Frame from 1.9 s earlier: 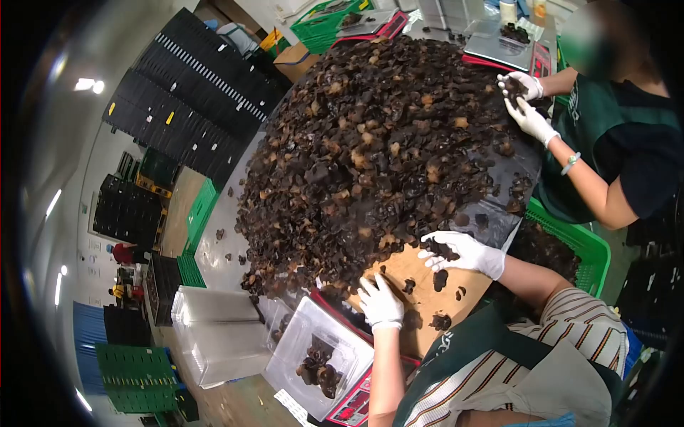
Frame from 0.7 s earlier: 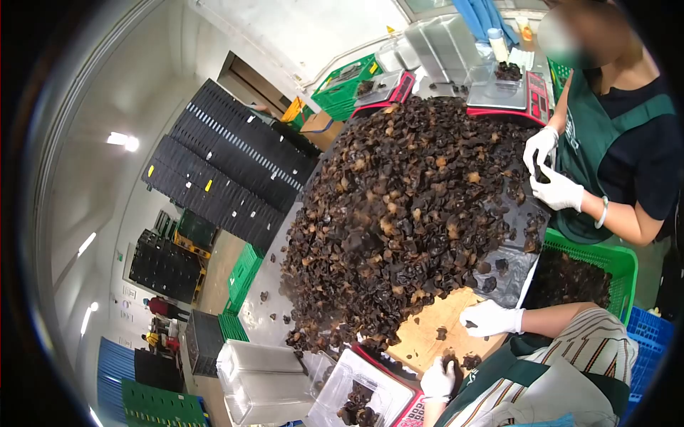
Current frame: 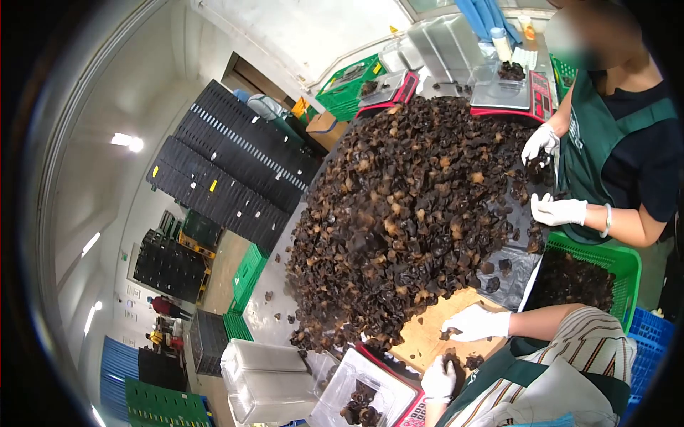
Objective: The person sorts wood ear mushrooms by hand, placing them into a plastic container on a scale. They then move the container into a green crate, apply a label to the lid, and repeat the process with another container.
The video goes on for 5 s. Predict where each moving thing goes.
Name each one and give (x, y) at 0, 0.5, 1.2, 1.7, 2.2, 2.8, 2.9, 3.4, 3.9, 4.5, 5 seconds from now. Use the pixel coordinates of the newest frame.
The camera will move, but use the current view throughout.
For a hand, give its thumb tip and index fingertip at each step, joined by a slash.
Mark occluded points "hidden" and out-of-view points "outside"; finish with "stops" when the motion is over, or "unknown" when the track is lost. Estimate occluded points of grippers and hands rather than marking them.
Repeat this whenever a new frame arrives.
handful of dark wood ear mushrooms: (452, 363) (449, 361) (442, 361) (443, 362) (449, 360) (450, 349) (446, 360) (434, 374) (362, 406) stops
left hand: (452, 361)/(444, 358) (446, 359)/(441, 355) (443, 357)/(437, 358) (444, 360)/(442, 357) (448, 362)/(445, 359) (435, 360)/(436, 352) (434, 360)/(436, 351) (432, 373)/(431, 361) (371, 398)/(344, 397) (514, 359)/(515, 338) (511, 358)/(518, 346)
right hand: (451, 337)/(447, 331) (454, 331)/(453, 328) (449, 361)/(448, 355) (447, 363)/(437, 359) (451, 367)/(438, 359) (445, 339)/(434, 343) (444, 331)/(436, 334) (431, 380)/(412, 355) (459, 321)/(452, 315) (515, 298)/(511, 303) (504, 272)/(498, 275)

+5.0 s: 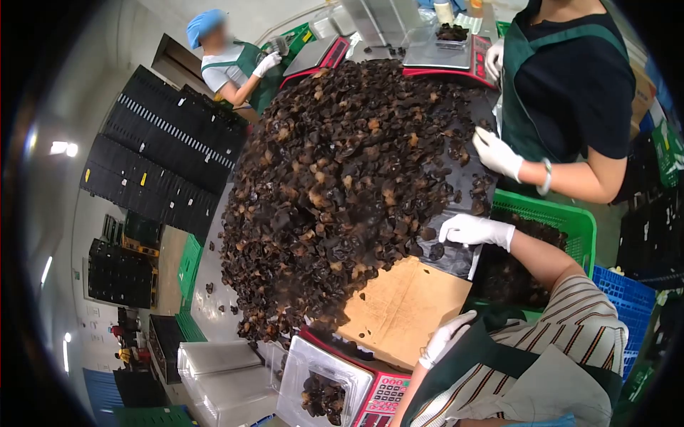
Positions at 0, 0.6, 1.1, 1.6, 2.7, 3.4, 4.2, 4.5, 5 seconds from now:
handful of dark wood ear mushrooms: hidden (408, 328) (410, 333) (391, 329) (395, 328) (324, 406) (322, 397) (322, 397) hidden
small clump of wood ear mushrooms: hidden hidden hidden hidden hidden hidden hidden (408, 269) (418, 254)
left hand: (468, 329)/(474, 315) (398, 327)/(401, 316) (407, 328)/(406, 322) (396, 334)/(373, 328) (389, 337)/(378, 326) (335, 402)/(297, 401) outside (382, 349)/(378, 339) (405, 289)/(402, 281)
right hand: (447, 238)/(441, 242) (415, 254)/(414, 244) (402, 259)/(391, 243) (395, 304)/(391, 301) (400, 287)/(393, 295) (317, 398)/(306, 397) (410, 349)/(409, 343) (401, 255)/(391, 264) (424, 236)/(410, 244)

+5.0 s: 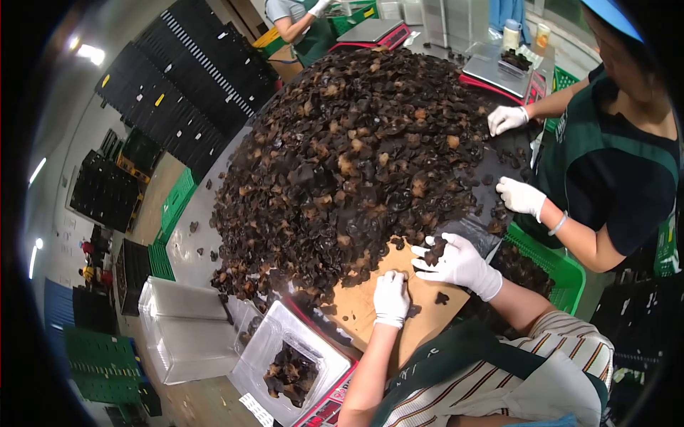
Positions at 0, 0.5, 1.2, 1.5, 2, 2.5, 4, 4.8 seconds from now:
clear plastic clamshell container: (292, 374) (292, 374) (292, 374) (292, 374) (292, 374) (290, 371) (296, 366) (305, 363)
left hand: (404, 283)/(405, 274) (410, 319)/(404, 304) (299, 394)/(288, 380) (285, 390)/(258, 372) outside/(239, 421) (299, 401)/(262, 396) (309, 402)/(273, 396) (302, 405)/(302, 398)
right hand: (445, 236)/(429, 240) (464, 316)/(455, 311) (339, 323)/(335, 323) (292, 386)/(259, 372) (299, 324)/(284, 315) (277, 323)/(267, 314) (298, 398)/(280, 390) (330, 356)/(317, 339)

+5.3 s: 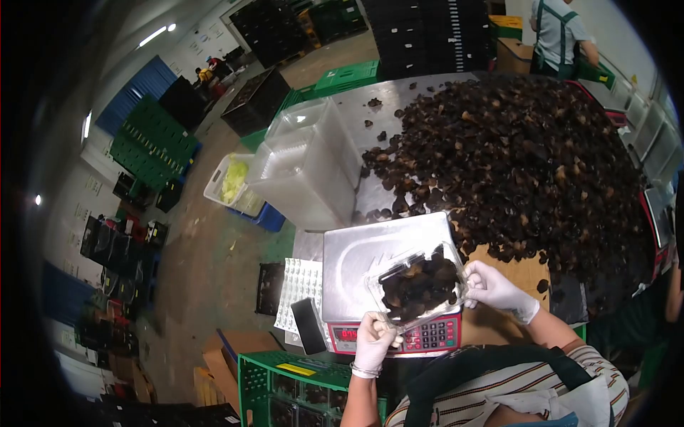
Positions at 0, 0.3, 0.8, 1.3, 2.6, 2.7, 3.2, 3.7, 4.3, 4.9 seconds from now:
clear plastic clamshell container: (418, 287) (435, 329) (376, 377) outside hidden hidden hidden hidden hidden hidden
clear plastic clamshell container: hidden hidden hidden hidden (260, 131) (256, 111) (389, 281) (393, 274) stops
left hand: (393, 328)/(384, 320) (394, 336)/(385, 312) (364, 398)/(332, 384) outside (236, 152)/(227, 156) (239, 161)/(236, 163) (363, 290)/(338, 277) (506, 305)/(507, 277) (477, 332)/(480, 302) (479, 331)/(483, 303)
right hand: (466, 292)/(463, 280) (468, 287)/(471, 286) (419, 342)/(410, 331) (409, 328)/(397, 321) (523, 316)/(522, 307) (524, 310)/(523, 303) (522, 246)/(529, 224) (547, 288)/(552, 272) (547, 312)/(546, 310) (525, 346)/(523, 340)

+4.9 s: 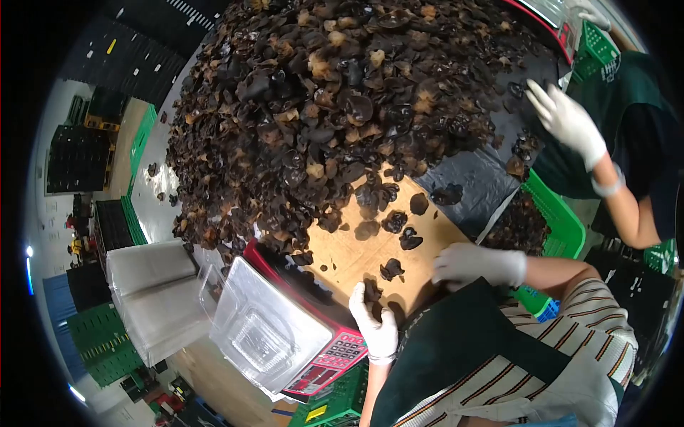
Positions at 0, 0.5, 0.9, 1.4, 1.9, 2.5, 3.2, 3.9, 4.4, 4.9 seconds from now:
handful of dark wood ear mushrooms: (372, 297) (372, 296) (379, 291) (373, 291) hidden hidden (378, 275) (384, 277) (386, 274) (393, 278)
left hand: (384, 310)/(361, 284) (380, 305)/(350, 283) (385, 298)/(361, 274) (375, 308)/(358, 283) (379, 294)/(372, 267) (391, 269)/(390, 257) (380, 283)/(380, 276) (376, 276)/(373, 268) (374, 267)/(369, 252) (361, 224)/(341, 198)
right hand: (450, 288)/(441, 283) (384, 279)/(383, 274) (401, 276)/(400, 271) (405, 299)/(402, 293) (464, 302)/(467, 296) (438, 255)/(438, 246) (404, 242)/(392, 230) (412, 231)/(405, 222) (439, 237)/(447, 232) (381, 212)/(376, 188)

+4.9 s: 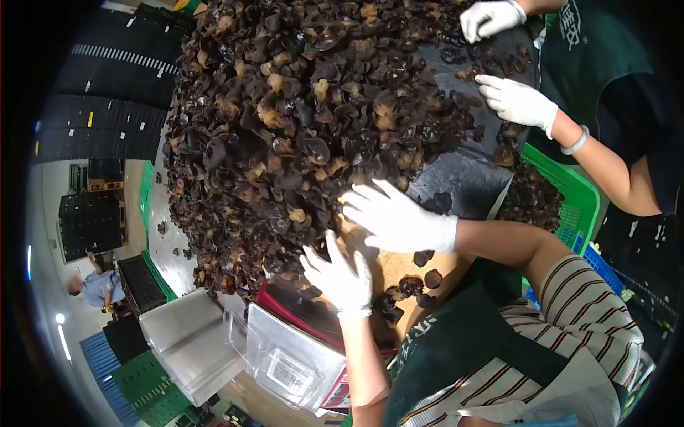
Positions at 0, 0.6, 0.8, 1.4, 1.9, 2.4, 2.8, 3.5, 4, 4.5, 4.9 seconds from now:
handful of dark wood ear mushrooms: (398, 299) (398, 299) (384, 290) (387, 294) (378, 279) (386, 286) (386, 286) (386, 286) (395, 288) (386, 313) (313, 378)
left hand: (353, 253)/(328, 234) (357, 283)/(352, 258) (360, 298)/(361, 280) (350, 294)/(362, 285) (351, 282)/(342, 261) (362, 297)/(359, 280) (362, 314)/(341, 298) (341, 312)/(329, 299) (398, 285)/(373, 266) (406, 311)/(382, 292) (341, 355)/(303, 343)
right hand: (369, 239)/(358, 217) (387, 257)/(368, 235) (421, 291)/(414, 286) (413, 284)/(406, 279) (401, 321)/(376, 304) (442, 231)/(436, 221) (426, 262)/(408, 259) (448, 262)/(428, 261) (440, 296)/(397, 274) (408, 306)/(371, 295) (349, 352)/(307, 351)

